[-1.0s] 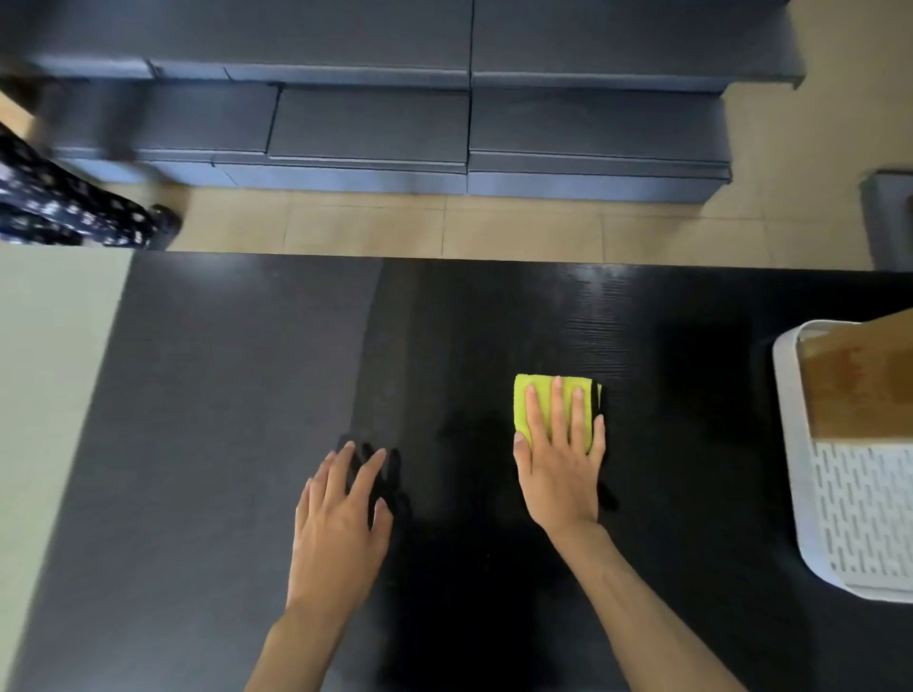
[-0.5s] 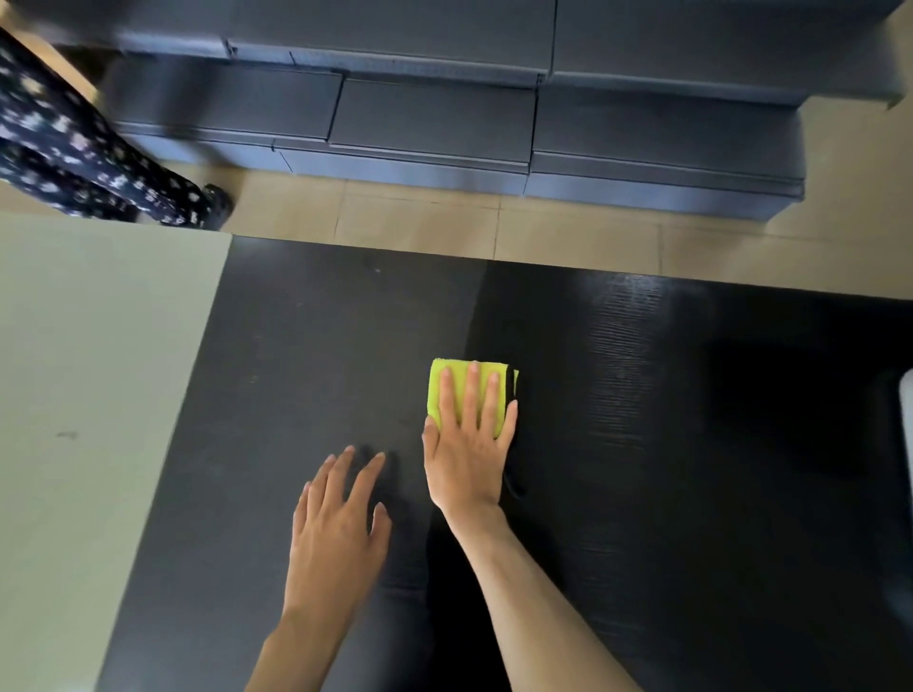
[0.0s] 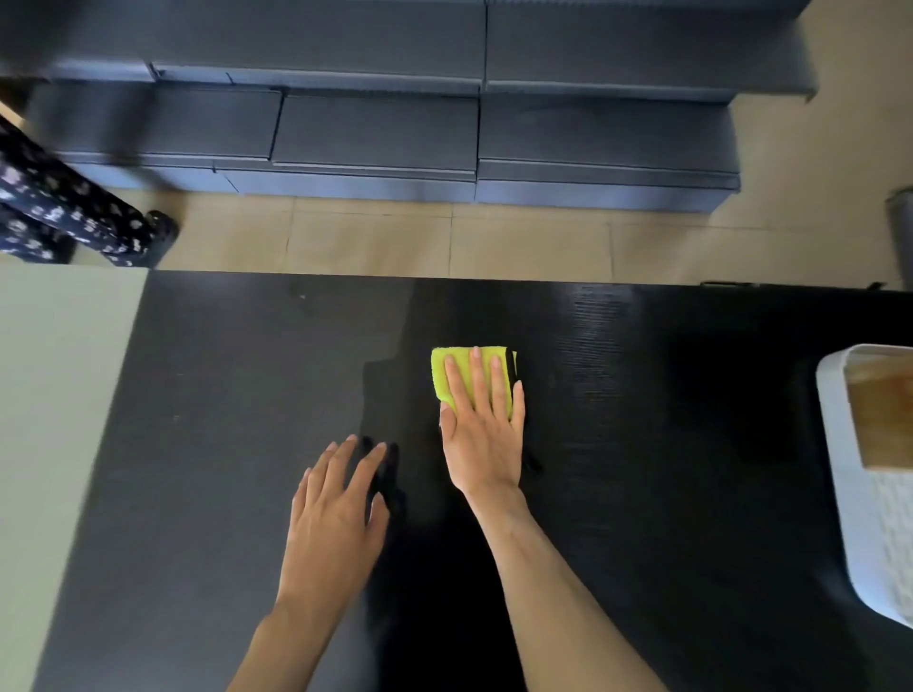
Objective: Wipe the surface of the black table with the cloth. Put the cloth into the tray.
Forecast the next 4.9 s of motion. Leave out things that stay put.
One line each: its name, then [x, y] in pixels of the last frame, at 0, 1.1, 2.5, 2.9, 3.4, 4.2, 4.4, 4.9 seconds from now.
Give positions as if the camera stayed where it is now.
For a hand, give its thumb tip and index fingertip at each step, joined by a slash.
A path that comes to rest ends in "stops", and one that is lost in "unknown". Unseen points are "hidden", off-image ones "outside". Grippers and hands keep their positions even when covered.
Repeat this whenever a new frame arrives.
yellow-green cloth with black trim: [472, 381] [761, 313] [408, 298] [396, 403] [427, 540] outside outside outside
left hand: [376, 506]/[375, 450] [530, 467]/[528, 423] [284, 504]/[292, 462] [297, 532]/[306, 480] [347, 587]/[353, 522] outside outside outside
right hand: [451, 404]/[462, 358] [733, 330]/[745, 291] [401, 326]/[391, 303] [397, 433]/[384, 426] [446, 560]/[419, 530] outside outside outside

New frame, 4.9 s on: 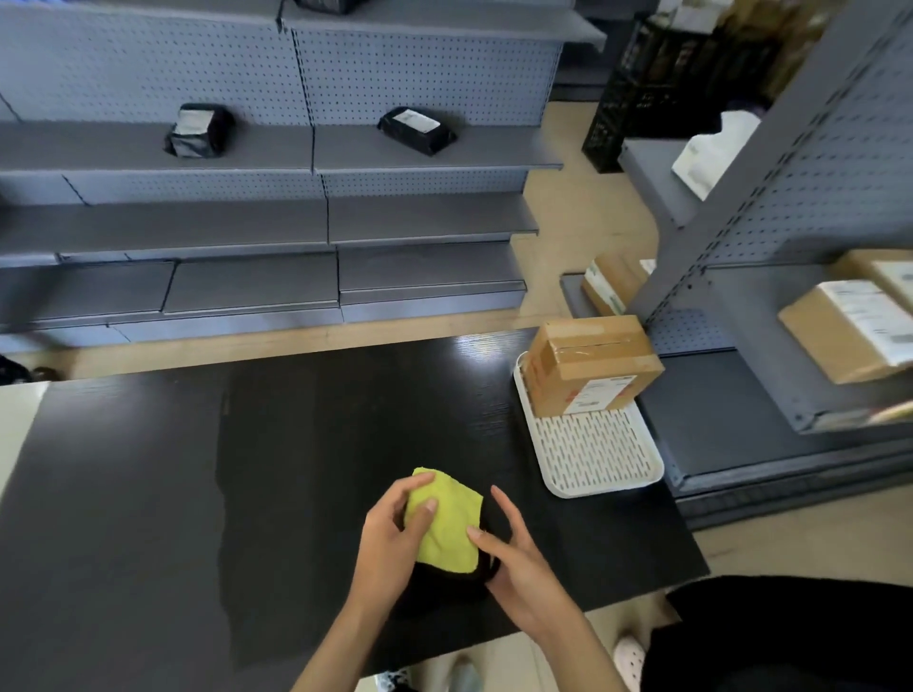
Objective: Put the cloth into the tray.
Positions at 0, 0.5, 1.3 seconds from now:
yellow-green cloth with black trim: [447, 521] [510, 492] [598, 448]
left hand: [432, 504]/[435, 480] [478, 484]/[494, 466] [586, 470]/[582, 436]
right hand: [465, 537]/[486, 487] [536, 498]/[530, 481] [624, 465]/[607, 435]

